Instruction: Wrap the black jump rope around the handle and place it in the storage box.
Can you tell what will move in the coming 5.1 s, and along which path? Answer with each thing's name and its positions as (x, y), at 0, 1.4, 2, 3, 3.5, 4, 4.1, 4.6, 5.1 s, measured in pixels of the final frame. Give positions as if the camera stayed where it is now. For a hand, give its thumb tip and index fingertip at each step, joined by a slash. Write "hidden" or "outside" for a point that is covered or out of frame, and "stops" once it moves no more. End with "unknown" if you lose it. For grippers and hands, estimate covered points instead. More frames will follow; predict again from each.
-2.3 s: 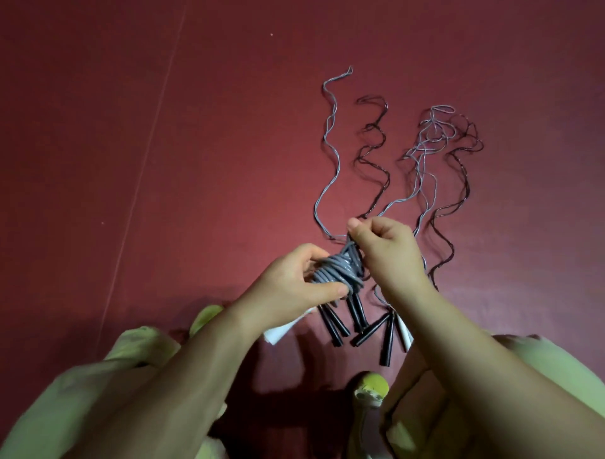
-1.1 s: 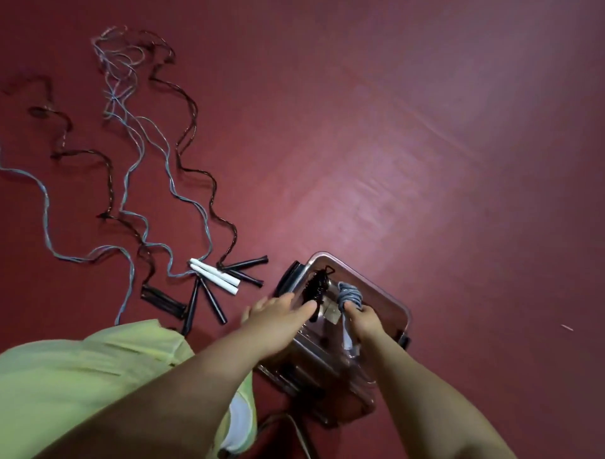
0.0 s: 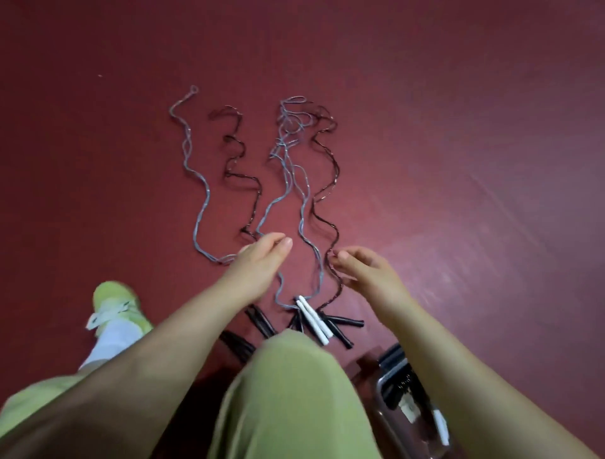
jump rope with black handles and gray cord: (236, 344) (202, 340) (119, 369) (97, 429) (114, 324) (166, 338) (139, 333) (151, 313) (152, 314)
left hand: (293, 241)/(290, 236) (195, 337)/(210, 353) (146, 346)/(167, 371) (173, 371)/(165, 392) (165, 306)/(180, 277) (205, 351)/(210, 343) (165, 317)/(188, 318) (180, 291)/(193, 282) (176, 262)/(194, 267)
right hand: (334, 256)/(333, 259) (200, 330)/(200, 331) (146, 276)/(164, 307) (151, 326)/(198, 337) (161, 308)/(181, 313) (171, 299)/(187, 296) (176, 268)/(188, 293) (192, 265)/(212, 276) (176, 258)/(213, 280)

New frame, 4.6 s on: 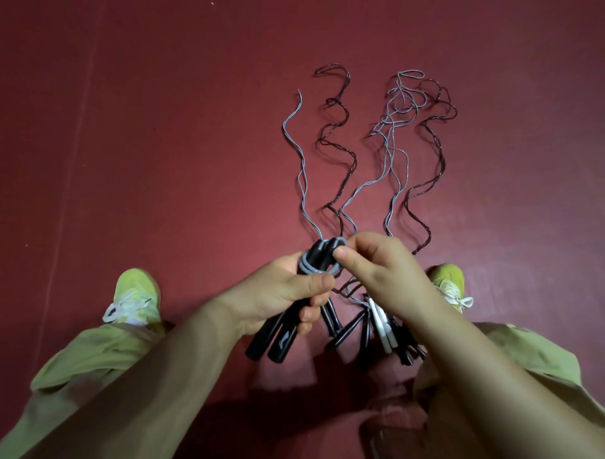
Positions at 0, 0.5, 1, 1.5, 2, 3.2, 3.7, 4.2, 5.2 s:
jump rope with black handles and gray cord: (298, 298) (293, 297) (280, 296) (339, 316) (289, 286) (298, 268) (295, 279) (326, 322) (298, 262)
left hand: (350, 289)/(335, 271) (317, 240)/(329, 250) (317, 273)/(312, 273) (367, 321)/(344, 340) (320, 251)/(317, 267) (313, 279)/(307, 288) (306, 299)/(299, 301) (330, 357)/(324, 358) (308, 274)/(289, 281)
right hand: (331, 248)/(347, 266) (318, 236)/(347, 271) (339, 273)/(343, 275) (315, 284)/(330, 276) (326, 213)/(305, 266) (312, 239)/(326, 278) (318, 281)/(320, 282) (316, 285)/(322, 295) (303, 230)/(305, 266)

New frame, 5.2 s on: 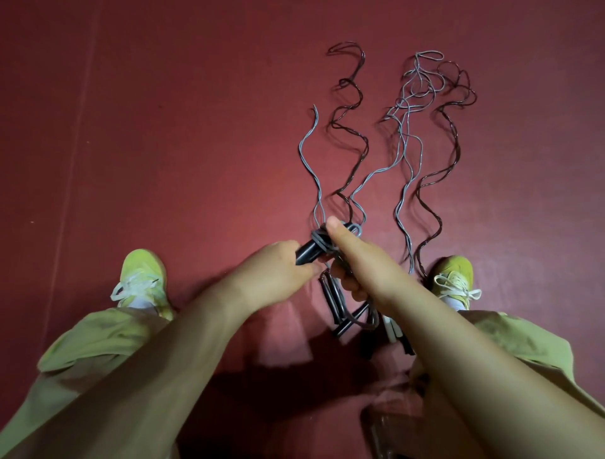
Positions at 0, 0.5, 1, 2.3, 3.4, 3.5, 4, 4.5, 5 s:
jump rope with black handles and gray cord: (312, 250) (329, 251) (321, 245) (327, 251) (326, 254) (323, 254) (320, 248) (339, 252) (324, 249)
left hand: (322, 263)/(302, 269) (317, 241)/(357, 285) (332, 249)/(325, 278) (333, 265)/(327, 273) (320, 238)/(339, 290) (325, 235)/(335, 289) (332, 256)/(302, 273) (318, 231)/(355, 301) (313, 232)/(326, 286)
right hand: (321, 217)/(319, 254) (350, 205)/(336, 230) (349, 199)/(344, 255) (347, 221)/(345, 262) (342, 214)/(342, 255) (340, 212)/(349, 266) (341, 213)/(335, 262) (352, 229)/(348, 243) (342, 218)/(343, 267)

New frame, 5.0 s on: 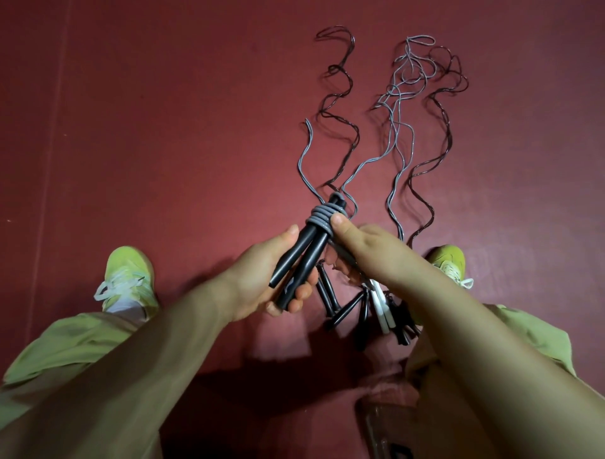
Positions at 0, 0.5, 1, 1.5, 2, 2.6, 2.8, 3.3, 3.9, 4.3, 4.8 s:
jump rope with black handles and gray cord: (312, 243) (313, 232) (323, 244) (307, 248) (305, 239) (329, 248) (331, 244) (315, 241) (317, 229) (318, 248) (326, 263)
left hand: (300, 225)/(315, 282) (305, 228)/(288, 263) (328, 258)/(314, 274) (300, 228)/(310, 283) (298, 225)/(296, 266) (334, 283)/(333, 289) (308, 223)/(354, 297) (301, 222)/(321, 279) (309, 230)/(293, 267) (320, 265)/(290, 262) (294, 241)/(338, 327)
right hand: (330, 209)/(332, 262) (327, 209)/(307, 258) (326, 219)/(343, 238) (323, 217)/(327, 264) (322, 217)/(318, 264) (332, 221)/(336, 240) (352, 223)/(331, 239) (329, 203)/(337, 254) (328, 206)/(312, 255) (328, 227)/(316, 259) (340, 237)/(325, 273)

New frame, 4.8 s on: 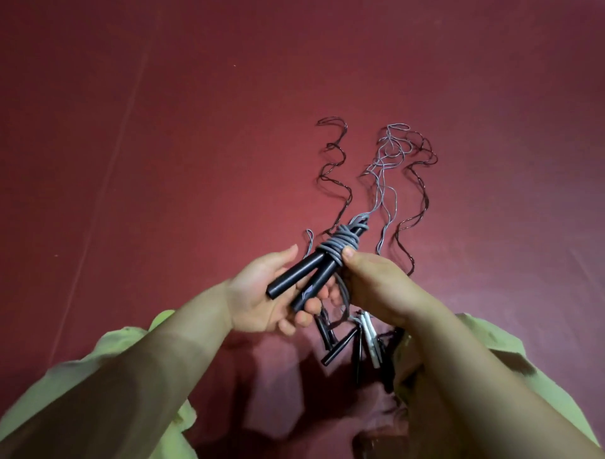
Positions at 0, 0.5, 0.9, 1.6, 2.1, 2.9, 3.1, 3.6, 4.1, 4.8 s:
jump rope with black handles and gray cord: (322, 262) (327, 244) (332, 244) (351, 257) (347, 254) (354, 270) (354, 267) (363, 256) (346, 256) (332, 268)
left hand: (303, 247)/(330, 298) (312, 235)/(325, 270) (325, 241)/(312, 266) (342, 263)/(351, 299) (333, 243)/(350, 287) (342, 278)/(319, 291) (346, 286)/(323, 292) (340, 249)/(388, 309) (325, 239)/(353, 289) (322, 260)/(328, 292)
right hand: (331, 247)/(322, 273) (343, 236)/(342, 267) (340, 234)/(324, 271) (356, 244)/(347, 259) (355, 237)/(357, 271) (347, 251)/(341, 289) (345, 256)/(356, 287) (376, 254)/(344, 275) (350, 247)/(344, 288) (340, 259)/(339, 301)

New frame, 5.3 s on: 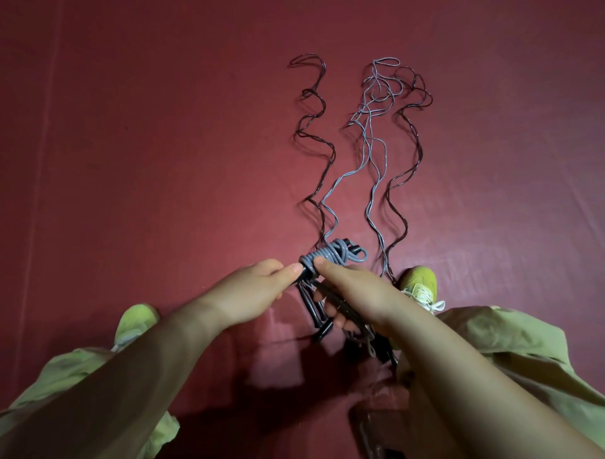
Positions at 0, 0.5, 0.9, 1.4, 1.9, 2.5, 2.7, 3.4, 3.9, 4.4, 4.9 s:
jump rope with black handles and gray cord: (317, 261) (312, 259) (309, 260) (310, 256) (305, 257) (311, 266) (314, 269) (302, 267) (303, 263) (311, 259) (307, 261)
left hand: (300, 261)/(283, 287) (300, 268)/(285, 271) (310, 285)/(279, 272) (293, 243)/(313, 296) (289, 241)/(300, 285) (308, 293)/(286, 279) (313, 275)/(315, 303) (298, 251)/(306, 298) (307, 275)/(277, 275) (294, 237)/(324, 300) (292, 245)/(311, 303)
right hand: (311, 255)/(313, 297) (313, 254)/(317, 294) (312, 247)/(316, 279) (320, 239)/(319, 276) (317, 240)/(326, 288) (314, 248)/(326, 269) (316, 248)/(335, 273) (312, 245)/(324, 294) (310, 244)/(310, 287) (326, 240)/(339, 268) (314, 242)/(321, 272)

